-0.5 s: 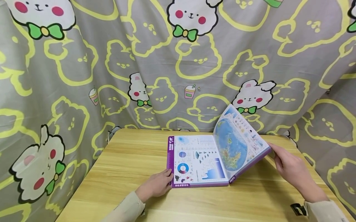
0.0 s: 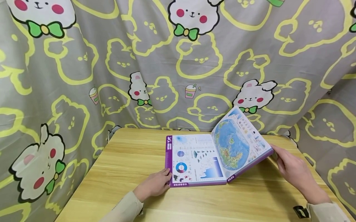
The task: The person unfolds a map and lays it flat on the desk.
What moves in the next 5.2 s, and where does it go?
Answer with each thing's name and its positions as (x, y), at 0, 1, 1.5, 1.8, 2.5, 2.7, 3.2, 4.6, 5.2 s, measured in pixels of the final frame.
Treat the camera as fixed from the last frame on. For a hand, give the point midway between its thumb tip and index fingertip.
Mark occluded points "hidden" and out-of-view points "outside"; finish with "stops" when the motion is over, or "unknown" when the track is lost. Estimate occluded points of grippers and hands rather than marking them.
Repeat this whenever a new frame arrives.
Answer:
purple-bordered folding world map: (220, 157) (216, 157) (215, 157) (214, 158) (222, 157) (225, 158) (228, 158) stops
right hand: (277, 152) (275, 157) (273, 159) (273, 161) (275, 169) (276, 171) (275, 174) (270, 180) (271, 184)

